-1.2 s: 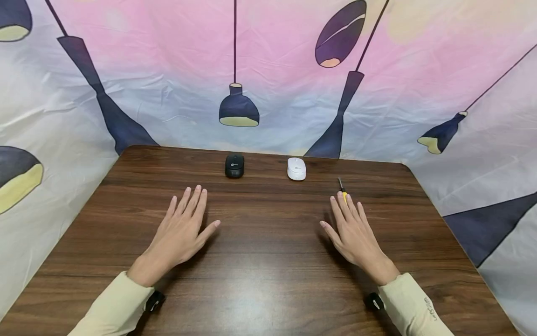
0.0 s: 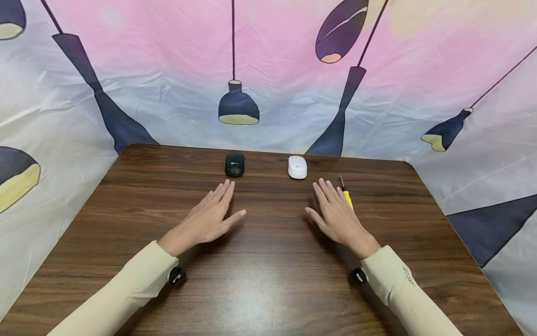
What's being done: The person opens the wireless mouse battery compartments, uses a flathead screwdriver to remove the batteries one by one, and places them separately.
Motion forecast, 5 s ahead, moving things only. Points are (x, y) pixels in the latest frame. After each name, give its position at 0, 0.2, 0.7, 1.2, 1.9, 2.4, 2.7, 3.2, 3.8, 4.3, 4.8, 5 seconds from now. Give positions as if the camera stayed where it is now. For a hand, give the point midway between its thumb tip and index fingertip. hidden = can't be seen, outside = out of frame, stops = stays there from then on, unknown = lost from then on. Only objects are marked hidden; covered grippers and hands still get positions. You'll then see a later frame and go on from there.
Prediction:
white wireless mouse: (297, 167) (297, 167) (297, 167) (296, 167) (290, 174) (284, 181) (281, 185) (277, 190) (274, 195) stops
left hand: (231, 197) (238, 194) (252, 189) unknown
right hand: (305, 197) (300, 193) (295, 176) (290, 169) (285, 177) (280, 184) (278, 188) (274, 195) (272, 200) stops

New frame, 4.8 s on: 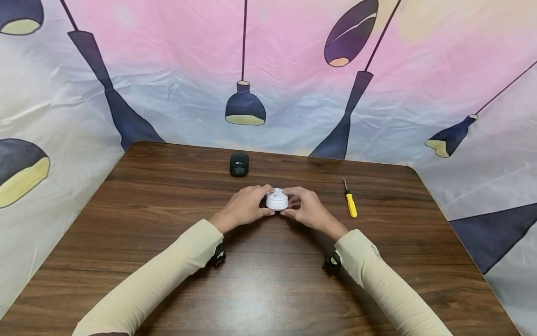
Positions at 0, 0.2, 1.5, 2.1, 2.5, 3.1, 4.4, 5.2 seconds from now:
left hand: (267, 202) (268, 201) (270, 191) (269, 183) (267, 181) (266, 182) (268, 192) (268, 194)
right hand: (275, 203) (276, 201) (278, 191) (275, 188) (274, 187) (270, 188) (273, 188) (278, 183)

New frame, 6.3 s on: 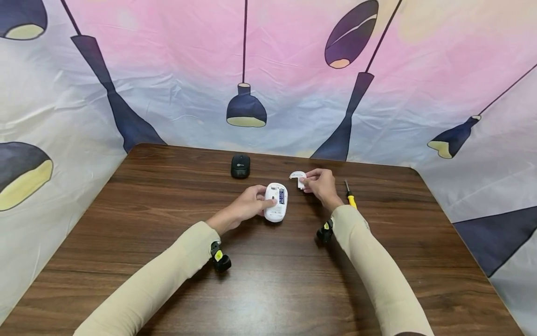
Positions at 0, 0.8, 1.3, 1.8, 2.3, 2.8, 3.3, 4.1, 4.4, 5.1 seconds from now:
yellow-handled screwdriver: (352, 199) (352, 199) (352, 199) (352, 199) (352, 199) (352, 199) (352, 199) (351, 200) (350, 200) (343, 191)
right hand: (295, 178) (302, 175) (302, 174) (303, 173) (305, 170) (315, 172) (333, 180) (344, 207) (345, 210) (343, 201)

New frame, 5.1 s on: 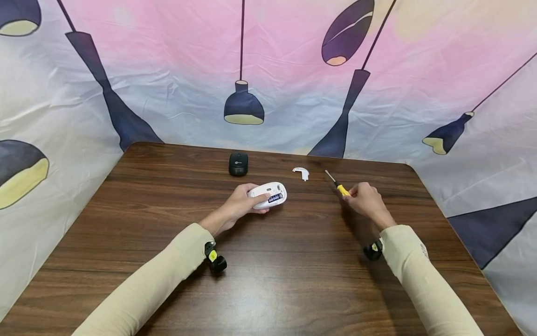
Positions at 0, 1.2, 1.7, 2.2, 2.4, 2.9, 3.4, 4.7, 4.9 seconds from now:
yellow-handled screwdriver: (341, 188) (315, 173) (304, 180) (297, 184) (295, 185) (293, 186) (294, 184) (309, 191) (309, 193)
right hand: (340, 198) (316, 172) (303, 177) (295, 180) (293, 181) (289, 184) (293, 183) (311, 191) (310, 194)

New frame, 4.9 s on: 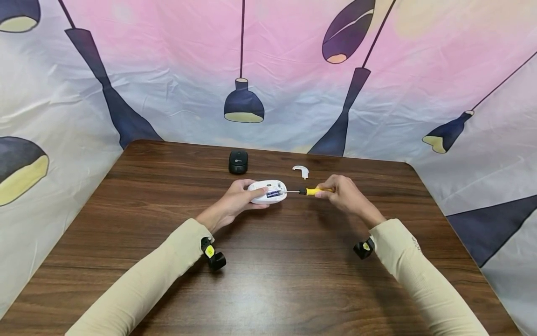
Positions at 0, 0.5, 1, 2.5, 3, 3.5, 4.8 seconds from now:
yellow-handled screwdriver: (309, 191) (308, 194) (308, 195) (312, 190) (310, 191) (309, 196) (340, 180)
right hand: (310, 192) (308, 195) (307, 198) (313, 189) (312, 192) (308, 197) (339, 190)

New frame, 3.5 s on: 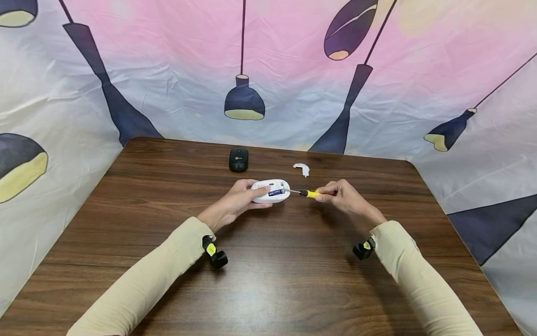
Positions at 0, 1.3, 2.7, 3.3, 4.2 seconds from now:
yellow-handled screwdriver: (310, 194) (341, 178) (341, 189) stops
right hand: (309, 196) (339, 189) (337, 198) (323, 188) (277, 195)

